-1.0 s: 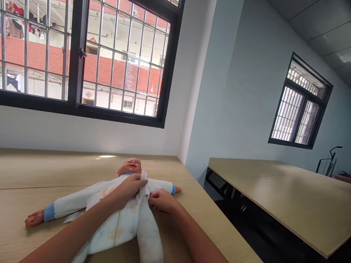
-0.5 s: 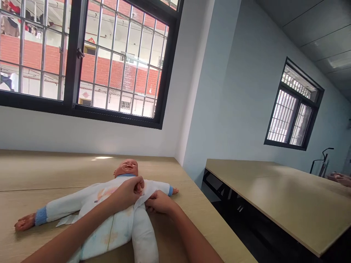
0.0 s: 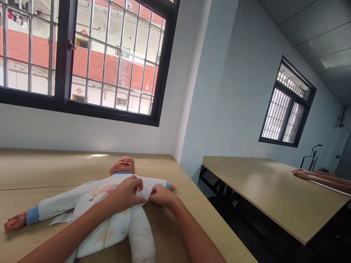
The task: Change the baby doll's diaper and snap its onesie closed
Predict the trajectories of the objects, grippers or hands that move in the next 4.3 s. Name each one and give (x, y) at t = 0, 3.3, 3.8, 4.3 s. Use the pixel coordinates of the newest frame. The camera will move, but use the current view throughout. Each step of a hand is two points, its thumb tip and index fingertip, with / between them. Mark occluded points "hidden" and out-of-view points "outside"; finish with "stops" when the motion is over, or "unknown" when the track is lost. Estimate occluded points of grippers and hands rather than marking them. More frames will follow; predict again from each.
left hand: (144, 199)/(141, 192) (140, 201)/(135, 211) (137, 205)/(136, 215) (139, 209)/(138, 216)
right hand: (146, 201)/(148, 200) (151, 199)/(155, 195) unknown

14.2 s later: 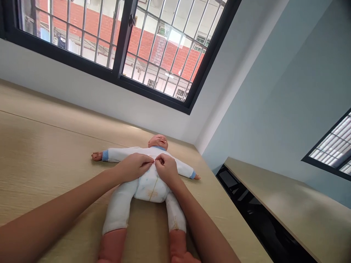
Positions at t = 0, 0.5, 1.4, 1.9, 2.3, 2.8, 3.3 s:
right hand: (158, 161)/(156, 163) (158, 161)/(156, 163) (157, 161)/(156, 164) (158, 161)/(156, 164) (157, 162)/(156, 164) (166, 158)/(172, 166) (165, 161)/(168, 166)

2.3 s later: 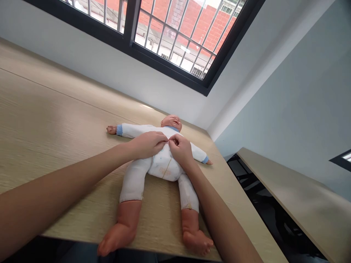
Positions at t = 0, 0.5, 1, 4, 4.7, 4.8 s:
white patterned diaper: (165, 162) (167, 158) (166, 159) (165, 155) stops
left hand: (165, 143)/(167, 147) (165, 135)/(163, 139) (164, 140)/(165, 141) (165, 138)/(152, 143) (166, 137)/(158, 144) (163, 136)/(158, 142)
right hand: (171, 142)/(170, 144) (181, 139)/(186, 148) (180, 142)/(182, 148) stops

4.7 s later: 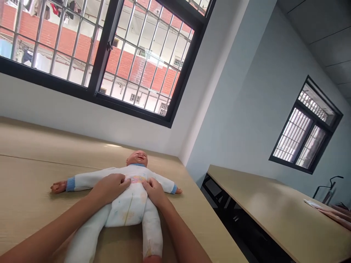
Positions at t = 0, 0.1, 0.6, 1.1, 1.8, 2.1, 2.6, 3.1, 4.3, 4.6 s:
left hand: (130, 178)/(121, 189) (126, 178)/(120, 187) (127, 178)/(121, 184) (120, 177)/(117, 182) (113, 177)/(111, 181) (93, 184)/(93, 185) (125, 185)/(124, 187) (123, 181)/(120, 182) stops
right hand: (144, 183)/(149, 188) (145, 182)/(150, 188) (147, 182)/(151, 188) (147, 182)/(149, 190) (146, 184)/(149, 190) (147, 185)/(151, 191) (149, 186)/(150, 190) (159, 191)/(159, 191) (144, 189)/(147, 190) (145, 189)/(149, 190)

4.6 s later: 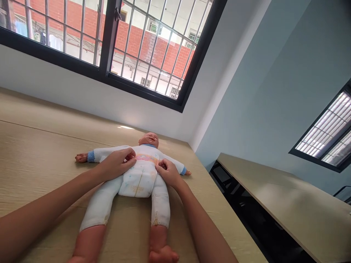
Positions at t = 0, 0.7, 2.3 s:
left hand: (137, 159)/(135, 159) (137, 159)/(135, 160) (117, 163)/(115, 164)
right hand: (156, 166)/(160, 168) (156, 166)/(160, 169) (167, 170)/(168, 174)

